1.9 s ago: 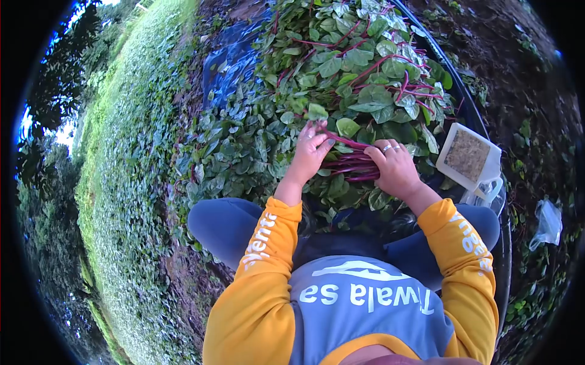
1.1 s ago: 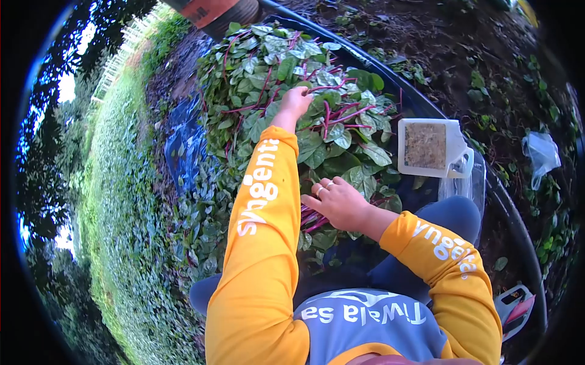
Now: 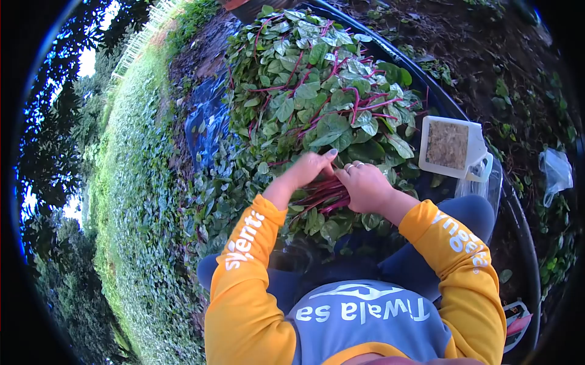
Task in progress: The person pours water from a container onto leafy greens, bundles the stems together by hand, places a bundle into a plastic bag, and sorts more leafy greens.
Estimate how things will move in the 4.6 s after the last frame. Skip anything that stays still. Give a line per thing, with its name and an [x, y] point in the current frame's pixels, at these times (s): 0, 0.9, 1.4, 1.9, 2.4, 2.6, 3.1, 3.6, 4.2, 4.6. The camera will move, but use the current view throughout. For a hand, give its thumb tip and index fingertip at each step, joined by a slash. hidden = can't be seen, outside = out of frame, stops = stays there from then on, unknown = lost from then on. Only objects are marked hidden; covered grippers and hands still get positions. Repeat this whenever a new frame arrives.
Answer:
bunch of red-stemmed leafy greens: [343, 182] [346, 191] [349, 190] [347, 192] [345, 195] [341, 201] [351, 196] [349, 202] [537, 147] [549, 179]
white plastic jug with worn label: [452, 148] [452, 148] [452, 148] [452, 148] [452, 148] [452, 148] [452, 148] [452, 148] [452, 148] [447, 112]
left hand: [329, 148]/[329, 164] [303, 99]/[299, 94] [306, 114]/[300, 110] [328, 153]/[332, 144] [328, 175]/[334, 175] [333, 169]/[334, 182] [328, 190]/[330, 193] [249, 171]/[248, 167] [436, 189]/[443, 186] [458, 141]/[464, 141]
right hand: [353, 194]/[344, 177] [355, 203]/[340, 189] [355, 199]/[345, 190] [353, 195]/[341, 181] [347, 194]/[338, 183] [344, 202]/[336, 193] [337, 218]/[332, 212] [334, 225]/[329, 218] [531, 188]/[550, 175] [529, 212]/[537, 213]

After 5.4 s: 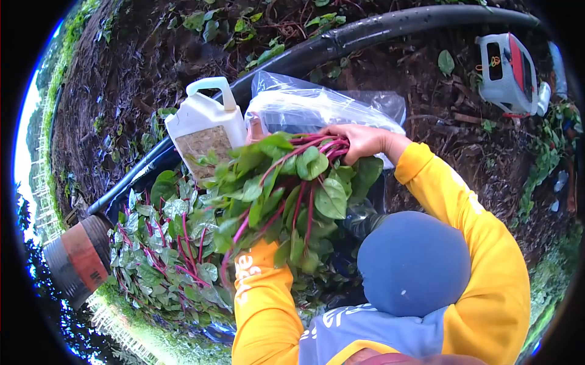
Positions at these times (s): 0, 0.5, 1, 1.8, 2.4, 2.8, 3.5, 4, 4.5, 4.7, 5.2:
bunch of red-stemmed leafy greens: [285, 182] [340, 143] [337, 129] [342, 148] [359, 144] [304, 177] stops
large clear plastic bag: [329, 111] [325, 135] [324, 115] [342, 151] [345, 149] [330, 161] [306, 172] stops
bunch of red-stemmed leafy greens: hidden hidden hidden hidden hidden hidden [194, 278] [224, 314] [240, 299] [235, 297] [243, 307]
left hand: [267, 132]/[251, 125] [270, 178]/[243, 166] [329, 161]/[328, 155] [278, 157]/[275, 128] [339, 169]/[343, 160] [339, 183]/[341, 178] [176, 279]/[174, 274] [224, 318]/[222, 311] [196, 261]/[189, 258] [200, 282]/[194, 277] [194, 278]/[186, 272]
right hand: [346, 164]/[313, 133] [362, 114]/[359, 97] [370, 109]/[361, 112] [382, 139]/[380, 119] [391, 127]/[379, 107] [385, 114]/[379, 103] [199, 295]/[191, 286] [227, 307]/[212, 309] [240, 301]/[232, 303] [228, 295]/[222, 296] [244, 306]/[237, 311]

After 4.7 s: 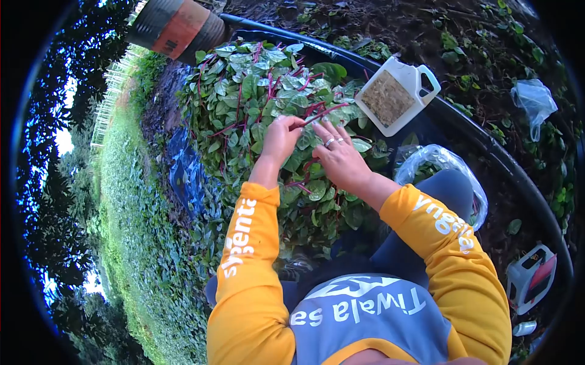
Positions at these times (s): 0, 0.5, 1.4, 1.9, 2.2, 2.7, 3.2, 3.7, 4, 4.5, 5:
bunch of red-stemmed leafy greens: [324, 164] [314, 175] [313, 177] [314, 180] [308, 178] [308, 203] [321, 179] [323, 196] [323, 192] [316, 182] [321, 178]
left hand: [302, 132]/[303, 125] [294, 126]/[294, 118] [300, 178]/[300, 170] [284, 131]/[284, 125] [277, 156]/[280, 149] [257, 174]/[263, 166] [299, 137]/[302, 133] [308, 138]/[309, 130] [305, 143]/[304, 139] [303, 160]/[307, 160] [305, 132]/[303, 125]
right hand: [323, 158]/[319, 153] [316, 176]/[306, 172] [320, 172]/[313, 170] [322, 170]/[317, 166] [316, 161]/[312, 156] [317, 193]/[311, 191] [328, 165]/[326, 161] [325, 188]/[319, 185] [327, 183]/[322, 180] [319, 169]/[315, 163] [325, 174]/[317, 168]

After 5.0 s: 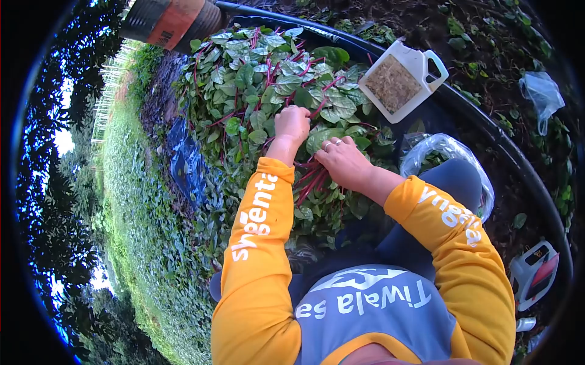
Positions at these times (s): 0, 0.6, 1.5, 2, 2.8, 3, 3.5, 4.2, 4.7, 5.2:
bunch of red-stemmed leafy greens: [324, 169] [322, 179] [317, 182] [323, 179] [316, 160] [316, 166] [321, 164] [308, 180] [313, 186] [328, 170]
left hand: [307, 119]/[305, 112] [306, 138]/[305, 137] [237, 118]/[234, 112] [289, 104]/[287, 96] [299, 143]/[304, 134] [298, 144]/[303, 140] [259, 83]/[261, 78] [295, 183]/[293, 165] [314, 207]/[305, 186] [309, 115]/[306, 106]
right hand: [329, 164]/[321, 158] [320, 174]/[315, 168] [319, 175]/[315, 175] [323, 172]/[307, 167] [320, 146]/[308, 132] [320, 155]/[314, 148] [322, 156]/[315, 154] [308, 177]/[295, 169] [313, 195]/[299, 176] [329, 164]/[327, 162]

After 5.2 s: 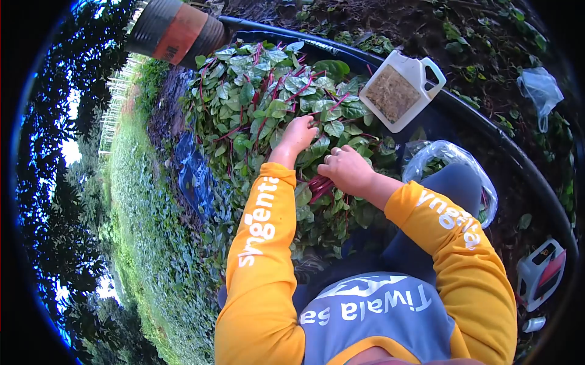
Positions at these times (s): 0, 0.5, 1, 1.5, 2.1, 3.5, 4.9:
bunch of red-stemmed leafy greens: [331, 181] [319, 184] [302, 197] [299, 203] [317, 182] [302, 187] [307, 185]
left hand: [312, 128]/[309, 119] [275, 177]/[279, 168] [286, 189]/[286, 179] [265, 188]/[269, 187] [299, 110]/[301, 102] [282, 164]/[281, 158] [269, 177]/[274, 161]
right hand: [332, 175]/[330, 174] [323, 174]/[318, 170] [308, 193]/[303, 189] [300, 203]/[298, 201] [313, 181]/[310, 178] [303, 182]/[292, 175] [308, 174]/[306, 167]

